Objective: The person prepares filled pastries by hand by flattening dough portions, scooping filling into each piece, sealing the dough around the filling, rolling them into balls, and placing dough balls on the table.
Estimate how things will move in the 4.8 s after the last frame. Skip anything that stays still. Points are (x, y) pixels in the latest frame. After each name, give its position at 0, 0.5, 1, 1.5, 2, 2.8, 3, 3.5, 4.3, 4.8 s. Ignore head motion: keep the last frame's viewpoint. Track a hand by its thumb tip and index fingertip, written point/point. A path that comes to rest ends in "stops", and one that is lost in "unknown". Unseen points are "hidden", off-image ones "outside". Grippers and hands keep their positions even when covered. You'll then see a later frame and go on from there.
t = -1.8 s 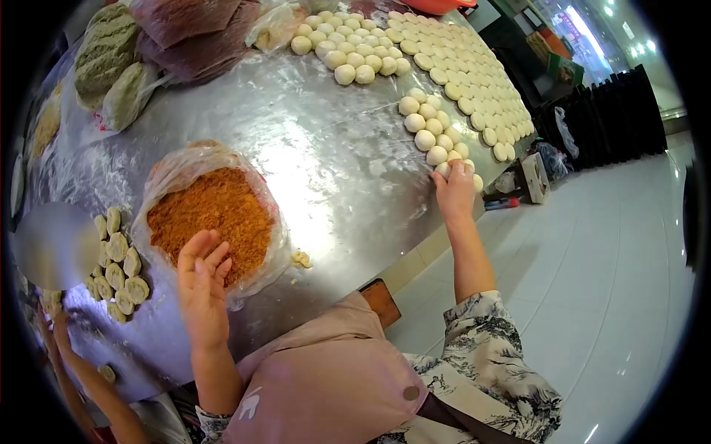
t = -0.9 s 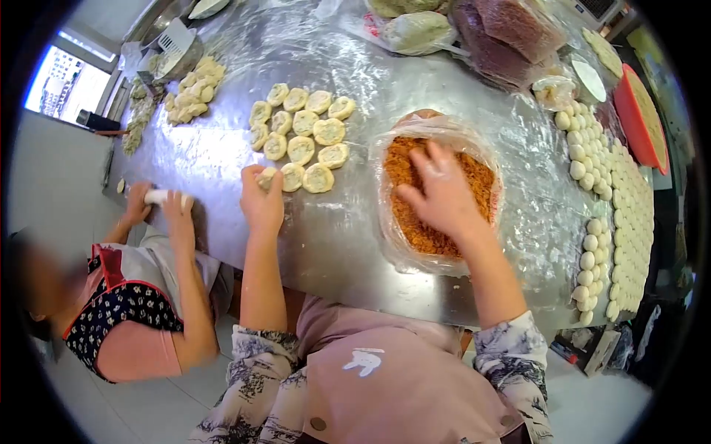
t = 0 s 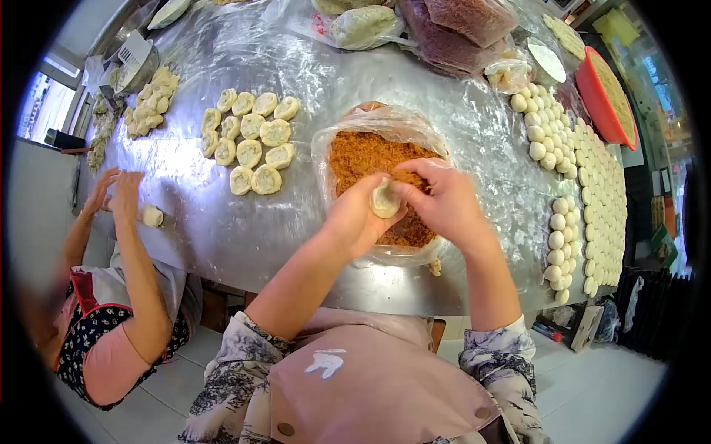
pale pastry dough piece: (384, 200) (382, 192) (372, 179) (387, 207) (392, 205) (402, 202) (397, 203) (382, 206) (379, 202) (509, 271)
left hand: (380, 175)/(397, 170) (386, 175)/(397, 172) (376, 173)/(384, 163) (393, 190)/(404, 179) (401, 185)/(412, 171) (339, 183)/(372, 136) (367, 171)/(399, 149) (355, 149)/(377, 190) (365, 182)/(396, 158) (378, 193)/(406, 204)
right hand: (398, 189)/(402, 169) (396, 198)/(395, 177) (409, 185)/(413, 159) (363, 221)/(386, 174) (399, 183)/(398, 167) (409, 175)/(393, 172) (386, 190)/(391, 149) (441, 192)/(418, 142) (401, 196)/(371, 210) (396, 216)/(375, 216)

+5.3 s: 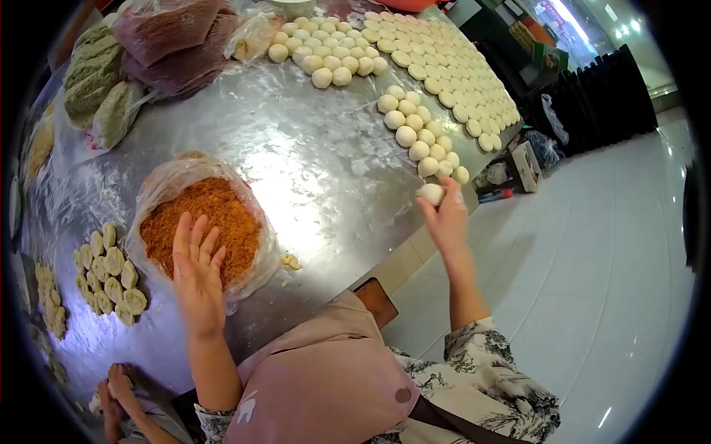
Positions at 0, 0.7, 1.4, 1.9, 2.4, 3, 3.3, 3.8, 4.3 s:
pale pastry dough piece: (430, 195) (435, 182) (415, 195) stops
pale pastry dough piece: (126, 314) (126, 314) (127, 315) (121, 330) (186, 251) (182, 250) (178, 249) (184, 263) (187, 273)
left hand: (171, 251)/(188, 215) (153, 282)/(164, 251) (134, 315)/(126, 323) (116, 330)/(110, 316) (173, 244)/(182, 233) (170, 236)/(183, 218) (165, 244)/(172, 230) (173, 253)/(184, 232) (169, 253)/(177, 226)
right hand: (419, 199)/(438, 182) (429, 190)/(443, 174) (247, 271)/(242, 238) (195, 281)/(183, 249) (190, 230)/(195, 214) (184, 250)/(169, 234) (187, 236)/(175, 225) (185, 296)/(160, 242) (169, 264)/(163, 252)

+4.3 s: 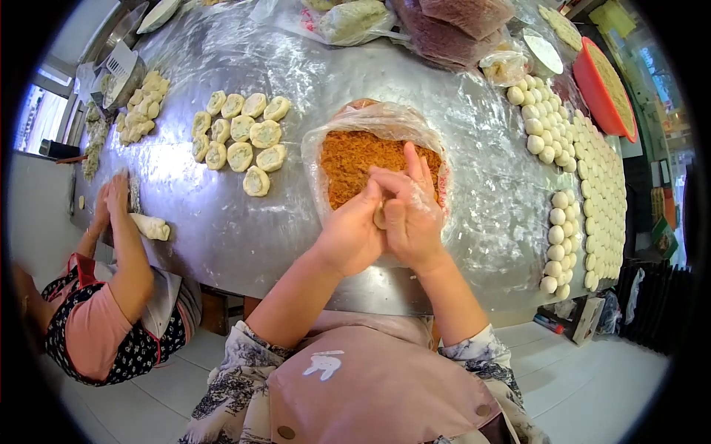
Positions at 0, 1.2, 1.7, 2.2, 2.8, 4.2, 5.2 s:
pale pastry dough piece: (381, 215) hidden (376, 214) (354, 216) (376, 210) (556, 201) (550, 199)
pale pastry dough piece: (256, 181) (256, 181) (256, 181) (256, 181) (256, 181) (256, 181) (261, 195)
left hand: (385, 188)/(404, 172) (362, 185)/(383, 150) (338, 161)/(368, 197) (316, 170)/(365, 196) (319, 173)/(375, 148) (333, 204)/(346, 185) (263, 191)/(260, 183)
right hand: (384, 198)/(376, 181) (381, 199)/(384, 156) (419, 188)/(417, 141) (376, 204)/(352, 204) (405, 198)/(369, 202) (550, 205)/(557, 192) (420, 239)/(435, 211)

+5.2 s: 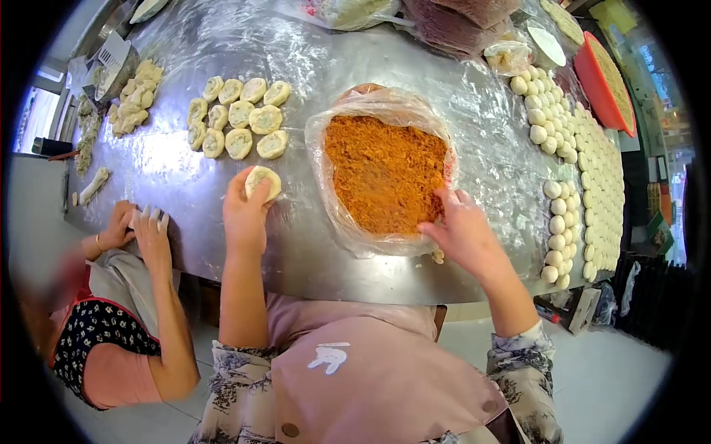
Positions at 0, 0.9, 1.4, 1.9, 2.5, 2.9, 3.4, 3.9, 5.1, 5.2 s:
pale pastry dough piece: (262, 183) (349, 189) (381, 185) (375, 176) (378, 177) (368, 173) (385, 187) hidden hidden hidden
left hand: (264, 179)/(261, 171) (344, 171)/(364, 166) (370, 157)/(389, 149) (377, 159)/(389, 151) (376, 160)/(389, 149) (367, 161)/(375, 148) (387, 173)/(399, 160) (375, 173)/(399, 165) (373, 164)/(412, 155) (379, 157)/(415, 144)
right hand: (427, 227)/(442, 199) (393, 196)/(388, 182) (391, 186)/(386, 161) (396, 180)/(396, 148) (397, 180)/(395, 159) (412, 164)/(416, 148) (370, 212)/(383, 159) (394, 177)/(392, 167) (405, 144)/(423, 118) (404, 145)/(426, 113)

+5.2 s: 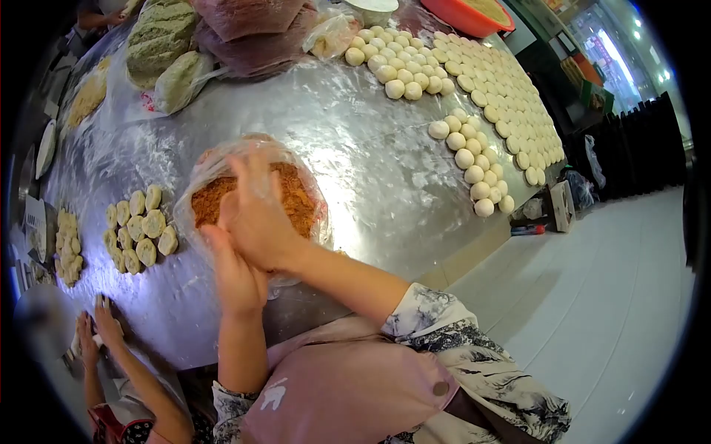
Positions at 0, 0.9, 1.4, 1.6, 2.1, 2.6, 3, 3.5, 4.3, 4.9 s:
pale pastry dough piece: hidden (225, 247) (239, 251) (250, 245) (447, 145) (449, 142) (439, 147) stops
pale pastry dough piece: (168, 241) (168, 241) (168, 241) (168, 241) (168, 241) (168, 241) (166, 241) (176, 239) (250, 233) (250, 237)
left hand: (200, 226)/(237, 190) (175, 241)/(215, 211) (182, 237)/(227, 226) (199, 235)/(234, 201) (217, 231)/(237, 212) (181, 251)/(190, 232) (165, 245)/(156, 256) (180, 239)/(157, 238) (240, 223)/(246, 208) (228, 217)/(243, 203)
right hand: (223, 200)/(233, 158) (222, 240)/(224, 245) (234, 233)/(236, 251) (248, 244)/(255, 234) (442, 151)/(455, 136) (445, 149)/(459, 130) (277, 234)/(270, 202) (256, 244)/(252, 229) (248, 212)/(251, 198) (246, 231)/(234, 213)

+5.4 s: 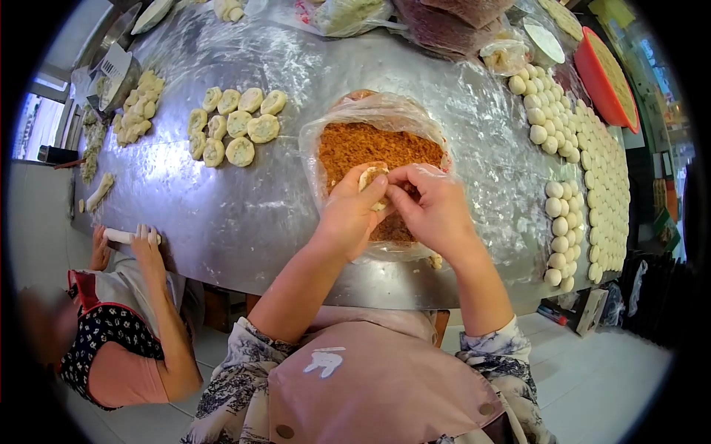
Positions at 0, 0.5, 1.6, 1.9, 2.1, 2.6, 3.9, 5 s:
pale pastry dough piece: (373, 184) (376, 182) (401, 189) (400, 193) (400, 195) hidden (372, 202) (552, 225)
left hand: (381, 174)/(386, 164) (371, 164)/(388, 155) (385, 181)/(401, 163) (370, 206)/(388, 144) (330, 171)/(368, 136) (375, 165)/(403, 165) (319, 157)/(381, 161) (390, 196)/(403, 182)
right hand: (393, 190)/(393, 182) (373, 220)/(397, 149) (459, 144)/(418, 132) (393, 171)/(368, 184) (408, 162)/(398, 151) (435, 171)/(414, 122) (402, 186)/(366, 202) (548, 226)/(563, 219)

